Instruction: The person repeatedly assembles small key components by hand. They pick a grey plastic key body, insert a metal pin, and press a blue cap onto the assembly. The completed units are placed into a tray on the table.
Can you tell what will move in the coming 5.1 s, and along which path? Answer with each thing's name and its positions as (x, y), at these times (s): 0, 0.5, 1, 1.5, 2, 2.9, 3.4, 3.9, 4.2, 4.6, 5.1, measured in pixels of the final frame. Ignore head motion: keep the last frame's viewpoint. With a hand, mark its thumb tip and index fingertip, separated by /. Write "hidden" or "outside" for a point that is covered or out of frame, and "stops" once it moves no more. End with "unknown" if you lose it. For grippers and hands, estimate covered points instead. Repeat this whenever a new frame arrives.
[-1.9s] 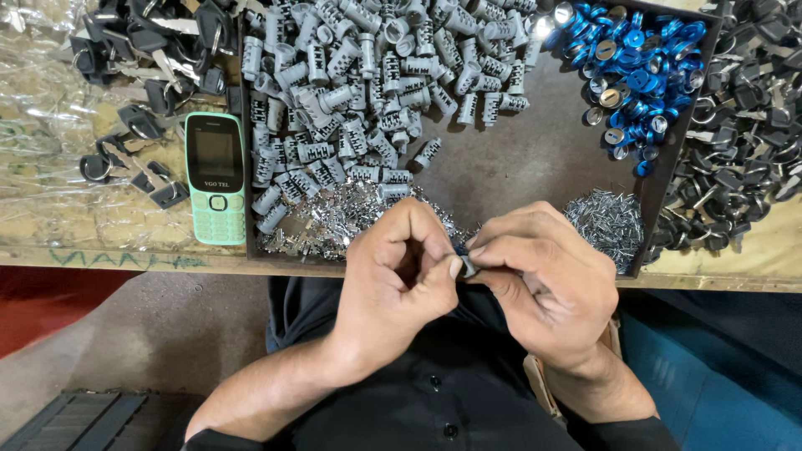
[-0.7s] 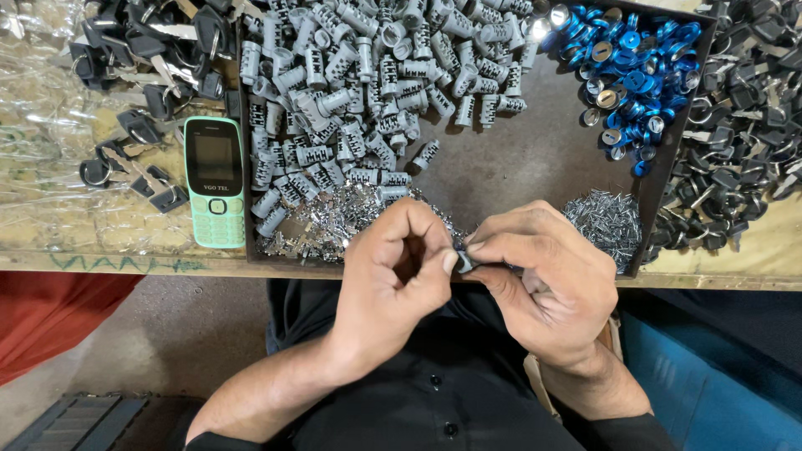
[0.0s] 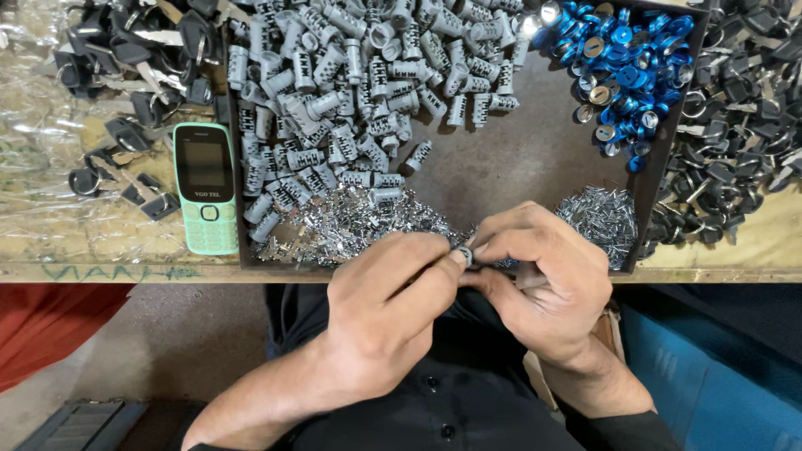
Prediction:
grey lock cylinder body: (461, 257) (442, 257) (458, 262) (451, 265) hidden hidden hidden hidden hidden hidden hidden
blue metal cap: hidden hidden (482, 250) (461, 266) (442, 263) (445, 261) (431, 251) (429, 237) (438, 229) (443, 225) (445, 226)
black-headed keys on a ring: hidden hidden hidden hidden hidden outside (524, 251) (515, 216) (505, 200) (544, 179) (561, 184)
left hand: (450, 276)/(457, 257) (443, 263)/(438, 258) (459, 277)/(455, 266) (455, 276)/(444, 267) (446, 271)/(448, 256) (449, 267)/(453, 250) (424, 263)/(430, 249) (403, 248)/(415, 233) (404, 246)/(413, 233) (406, 245)/(415, 232) (414, 247)/(423, 234)
right hand: (461, 266)/(486, 250) (583, 140)/(597, 121) (490, 261)/(483, 236) (469, 279)/(464, 254) (448, 307)/(470, 243) outside (470, 258)/(490, 234) (470, 227)/(512, 195) (482, 214)/(480, 150) (528, 201)/(554, 143) (575, 188)/(565, 175)

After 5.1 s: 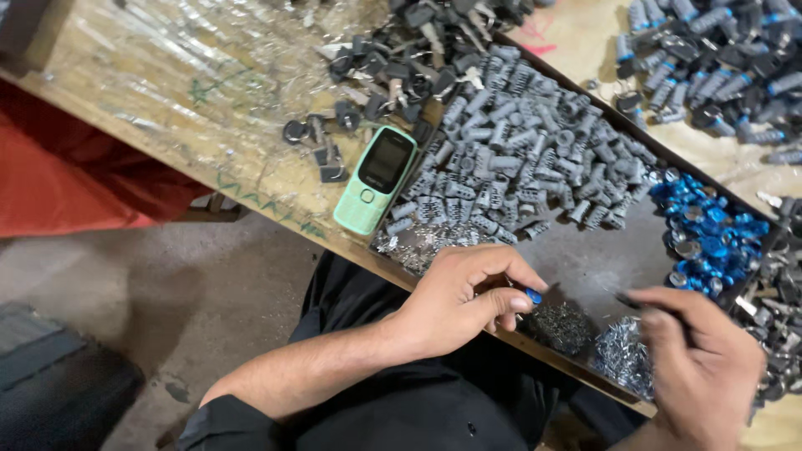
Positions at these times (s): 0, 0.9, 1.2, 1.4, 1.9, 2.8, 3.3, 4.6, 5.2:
grey lock cylinder body: hidden hidden (513, 293) hidden hidden (604, 250) stops
blue metal cap: (533, 297) (519, 294) (522, 297) (526, 298) (529, 294) (619, 251) stops
black-headed keys on a ring: (642, 306) (576, 313) (576, 315) (578, 317) (573, 308) (644, 252) stops
left hand: (527, 299)/(538, 292) (527, 293)/(538, 281) (536, 301)/(548, 282) (538, 296)/(560, 277) (535, 296)/(559, 275) (496, 255)/(494, 243) (497, 269)/(500, 260) (529, 310)/(520, 310) (550, 320)/(543, 324)
right hand: (651, 314)/(645, 300) (564, 312)/(571, 280) (564, 316)/(572, 302) (563, 312)/(576, 303) (567, 324)/(592, 294) (564, 290)/(564, 277) (557, 283)/(563, 272) (590, 284)/(602, 276) (562, 318)/(583, 319)

